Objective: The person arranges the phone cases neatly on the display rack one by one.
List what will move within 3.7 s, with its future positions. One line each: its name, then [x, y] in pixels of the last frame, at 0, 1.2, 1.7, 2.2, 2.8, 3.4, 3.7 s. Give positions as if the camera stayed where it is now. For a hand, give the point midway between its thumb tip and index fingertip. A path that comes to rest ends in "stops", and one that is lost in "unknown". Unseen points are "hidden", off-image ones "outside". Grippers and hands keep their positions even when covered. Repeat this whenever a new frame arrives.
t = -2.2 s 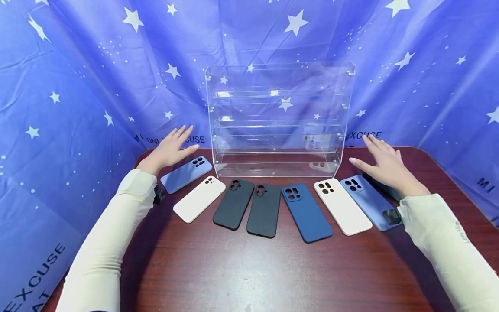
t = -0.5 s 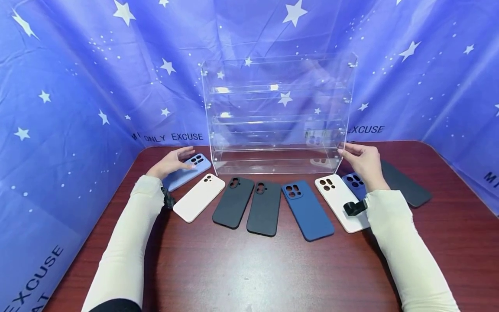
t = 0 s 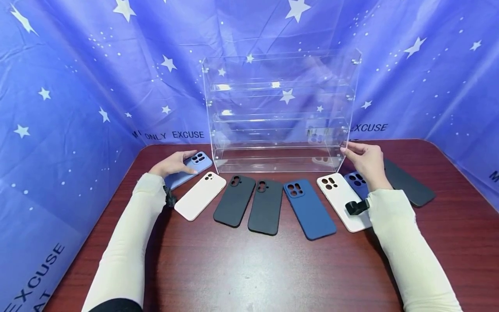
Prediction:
light blue phone case: [188, 171] [185, 161] [173, 135] [210, 111] [274, 72] [301, 32] [310, 15]
left hand: [199, 162] [195, 148] [182, 120] [216, 97] [270, 58] [287, 17] [296, 0]

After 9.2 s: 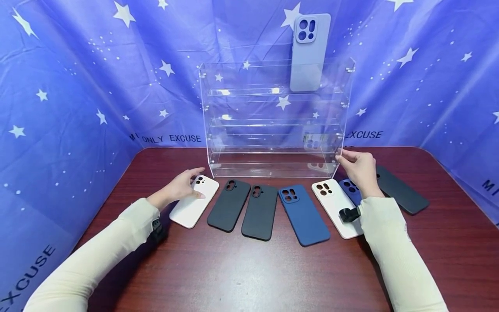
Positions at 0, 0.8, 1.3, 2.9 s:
white phone case with two lens holes: [194, 201] [188, 180] [193, 110] hidden
left hand: [206, 183] [195, 151] [191, 80] unknown

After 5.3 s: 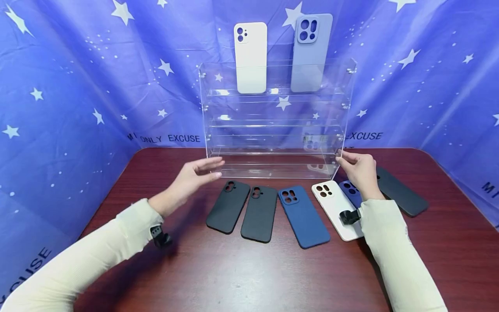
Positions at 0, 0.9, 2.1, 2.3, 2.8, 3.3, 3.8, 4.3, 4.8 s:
black phone case: [228, 207] [228, 207] [228, 207] [228, 207] [227, 208] [224, 210] [228, 189] [270, 134] [293, 69]
left hand: [224, 166] [230, 187] [238, 194] [239, 195] [238, 190] [231, 185] [233, 163] [268, 103] [281, 44]

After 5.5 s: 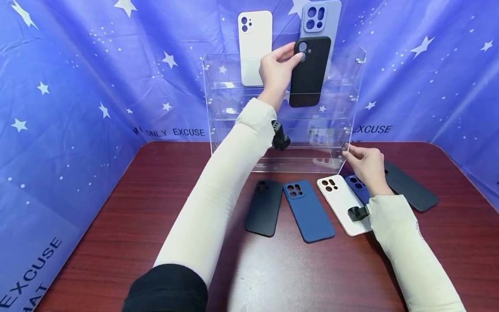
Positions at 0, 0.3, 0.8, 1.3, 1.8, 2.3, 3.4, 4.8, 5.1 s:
black phone case: [310, 72] [313, 84] stops
black phone case: [264, 208] [264, 208] [264, 208] [264, 208] [264, 208] [264, 208] [264, 207] [256, 185] [256, 155]
left hand: [304, 46] [308, 61] [306, 67] [291, 78] [272, 164] [263, 182] [270, 192] [256, 156] [249, 126]

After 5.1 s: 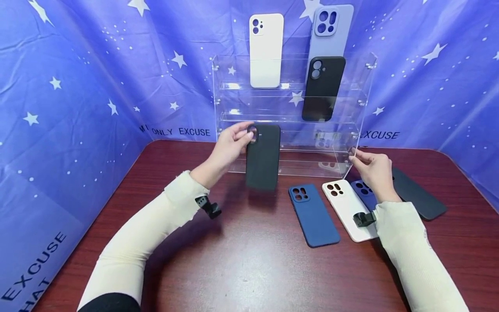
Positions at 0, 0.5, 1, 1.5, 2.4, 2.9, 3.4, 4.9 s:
black phone case: [263, 157] [260, 85] [255, 51] [256, 70] [266, 89] stops
left hand: [257, 128] [245, 59] [235, 29] [241, 47] [256, 64] [256, 66] [245, 82] [220, 148]
right hand: [357, 153] [356, 153] [357, 153] [356, 153] [357, 152] [357, 153] [357, 153] [369, 157]

